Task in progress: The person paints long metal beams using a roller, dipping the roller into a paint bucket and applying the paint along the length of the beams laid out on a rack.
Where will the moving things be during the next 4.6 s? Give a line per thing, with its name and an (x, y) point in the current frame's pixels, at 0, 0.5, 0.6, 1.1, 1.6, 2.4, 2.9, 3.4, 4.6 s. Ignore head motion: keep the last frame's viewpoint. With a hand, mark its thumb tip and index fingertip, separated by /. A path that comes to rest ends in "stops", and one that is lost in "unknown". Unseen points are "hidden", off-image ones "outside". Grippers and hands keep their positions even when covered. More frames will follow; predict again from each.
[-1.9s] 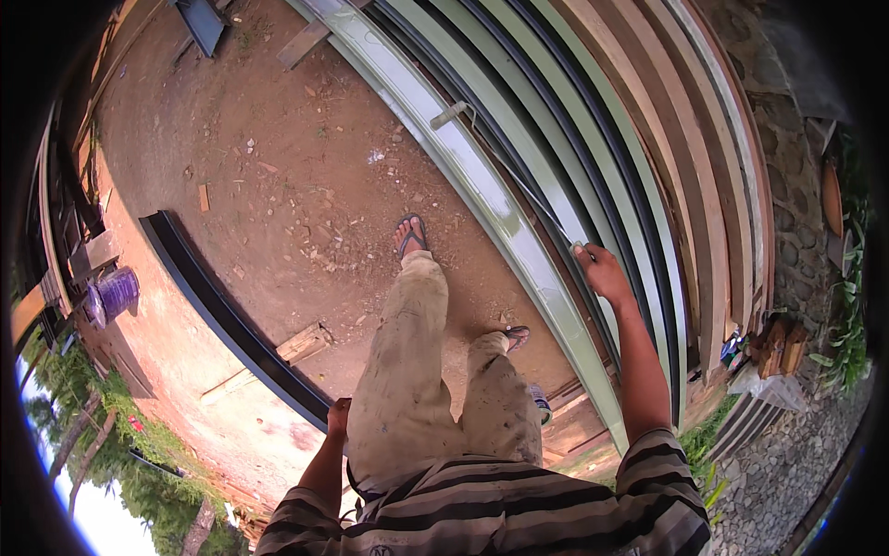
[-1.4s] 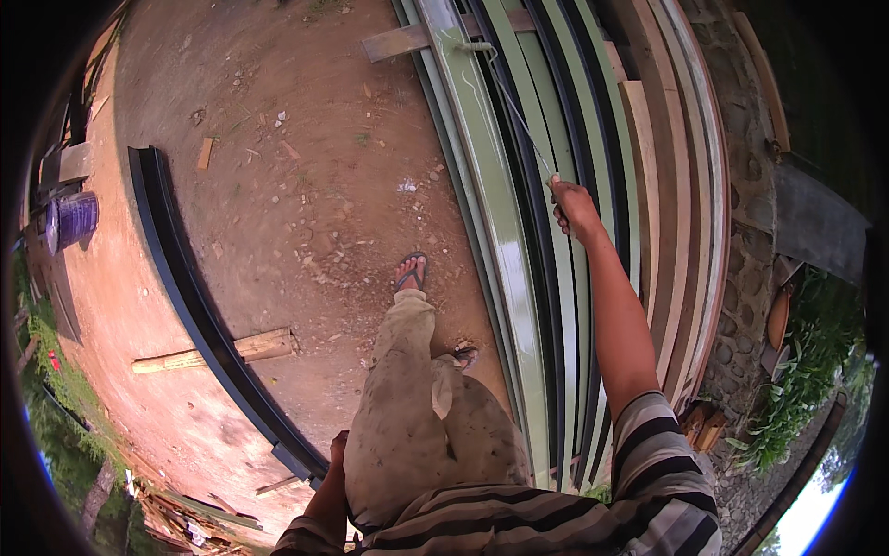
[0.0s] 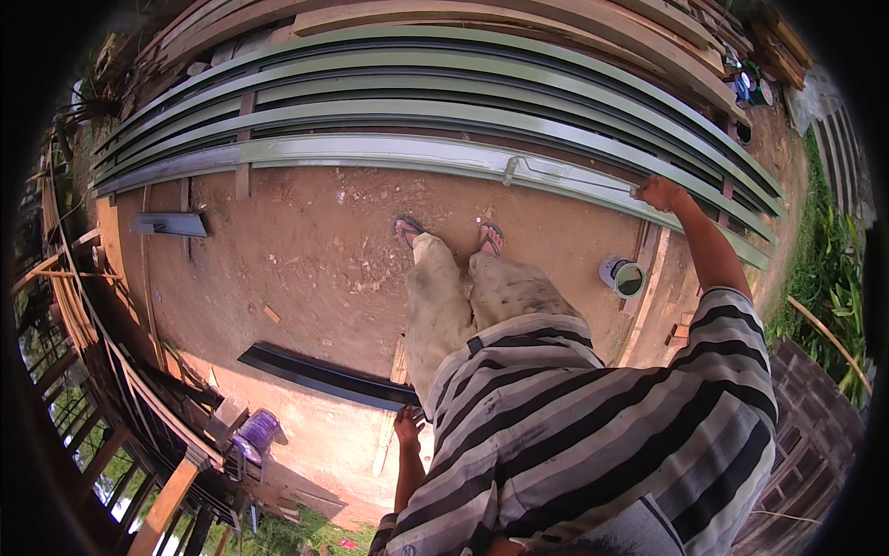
long-handled paint roller: (581, 181) (625, 204) (613, 200) (622, 210) (595, 203) (635, 223) (630, 215) (541, 195) (325, 178)
left hand: (407, 405)/(411, 403) (383, 396)/(386, 394) (379, 391)/(381, 389) (369, 385)/(371, 383) (363, 386)/(364, 382) (356, 379)/(355, 376) (356, 371)/(356, 367) (370, 373)/(371, 372) (306, 369)/(312, 366)
right hand: (633, 191)/(650, 205) (676, 230)/(681, 230) (666, 224)/(671, 224) (671, 238)/(679, 232) (643, 230)/(648, 235) (673, 264)/(676, 257) (673, 256)/(676, 249) (590, 237)/(594, 232) (359, 217)/(362, 199)

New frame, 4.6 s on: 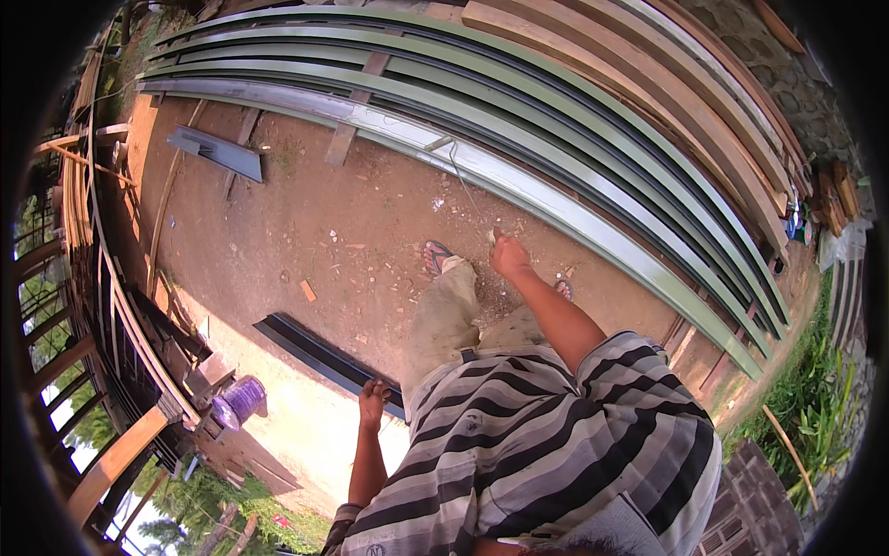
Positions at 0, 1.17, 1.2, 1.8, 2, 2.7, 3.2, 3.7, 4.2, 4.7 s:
long-handled paint roller: (469, 195) (337, 143) (335, 145) (362, 148) (390, 165) (367, 161) (344, 143) (432, 181) (484, 199) (539, 230)
left hand: (380, 382)/(382, 378) (354, 383)/(362, 382) (356, 383)/(364, 382) (354, 383)/(361, 383) (345, 364)/(351, 362) (363, 395)/(370, 393) (351, 371)/(357, 368) (366, 354)/(373, 351) (382, 396)/(386, 397) (377, 369)/(380, 368)
right hand: (495, 250)/(499, 232) (351, 175)/(351, 161) (350, 178)/(349, 163) (381, 188)/(377, 171) (411, 216)/(409, 197) (390, 213)/(388, 190) (361, 171)/(373, 173) (462, 234)/(463, 216) (518, 243)/(513, 225) (562, 284)/(558, 265)

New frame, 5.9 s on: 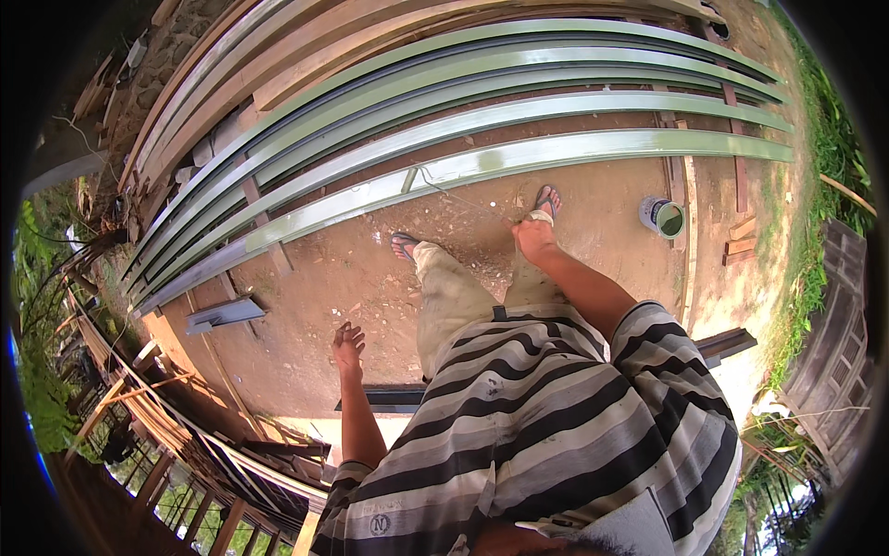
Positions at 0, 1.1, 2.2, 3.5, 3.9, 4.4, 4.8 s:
long-handled paint roller: (465, 203) (491, 194) (689, 164) (729, 189) (744, 180) (720, 203) (722, 255)
left hand: (348, 326)/(350, 321) (416, 338)/(416, 334) (528, 274)/(517, 271) (562, 232)/(552, 228) (559, 249)/(549, 245) (569, 272)/(558, 266) (557, 389)/(554, 383)
right hand: (521, 229)/(512, 222) (541, 214)/(532, 205) (728, 195)/(718, 182) (746, 232)/(744, 216) (754, 227)/(751, 213) (739, 246)/(730, 233) (732, 283)/(729, 270)

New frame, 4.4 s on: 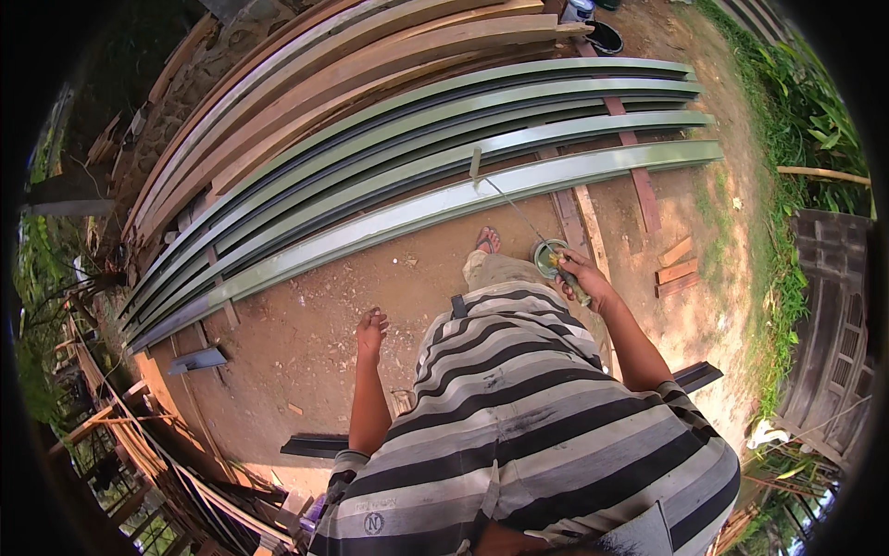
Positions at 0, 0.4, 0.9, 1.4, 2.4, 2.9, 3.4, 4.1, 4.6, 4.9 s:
long-handled paint roller: (525, 220) (570, 281) (571, 290) (579, 292) (573, 272) (565, 279) (483, 319) (286, 315) (211, 373) (188, 382)
small bucket of green paint: (550, 257) (550, 257) (550, 257) (550, 257) (556, 261) (544, 266) (448, 317) (315, 319) (254, 363) (233, 364)
left hand: (379, 311)/(379, 307) (416, 428)/(419, 424) (435, 449)/(437, 447) (535, 311)/(532, 307) (569, 285)/(563, 283) (553, 293)/(545, 284) (462, 346)/(456, 334) (332, 350)/(331, 341) (270, 383)/(270, 376) (244, 384)/(248, 380)
right hand: (562, 261)/(555, 251) (590, 310)/(591, 297) (576, 298)/(577, 304) (604, 313)/(595, 314) (602, 295)/(594, 280) (600, 292)/(592, 279) (542, 315)/(522, 303) (308, 290)/(300, 283) (206, 353)/(206, 349) (186, 369)/(185, 364)

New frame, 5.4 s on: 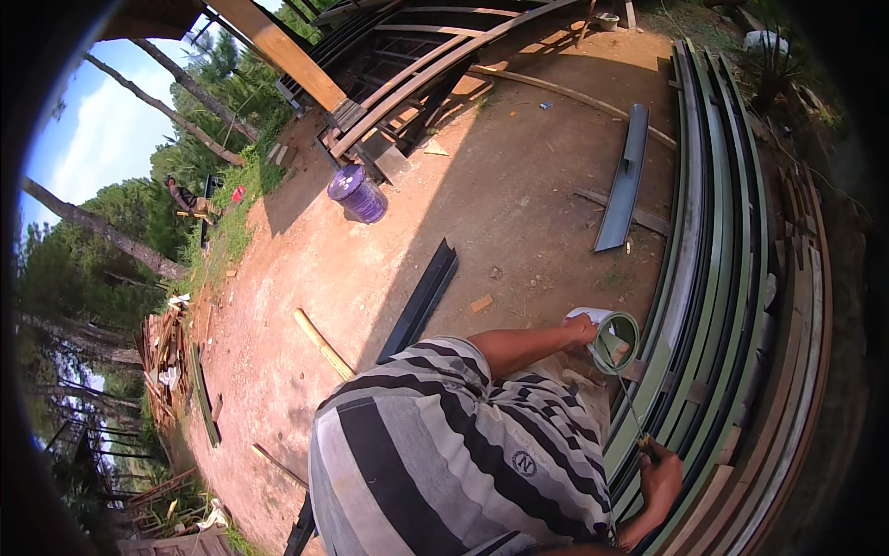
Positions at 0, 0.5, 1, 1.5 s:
long-handled paint roller: (631, 404) (684, 336) stops
small bucket of green paint: (608, 338) (658, 296) (670, 290) (682, 293)
left hand: (598, 324)/(587, 325) (645, 282)/(639, 291) (662, 276)/(655, 279) (682, 282)/(675, 282)
right hand: (644, 456)/(654, 437) (682, 388)/(685, 382) (672, 364)/(674, 362) (673, 368)/(671, 364)

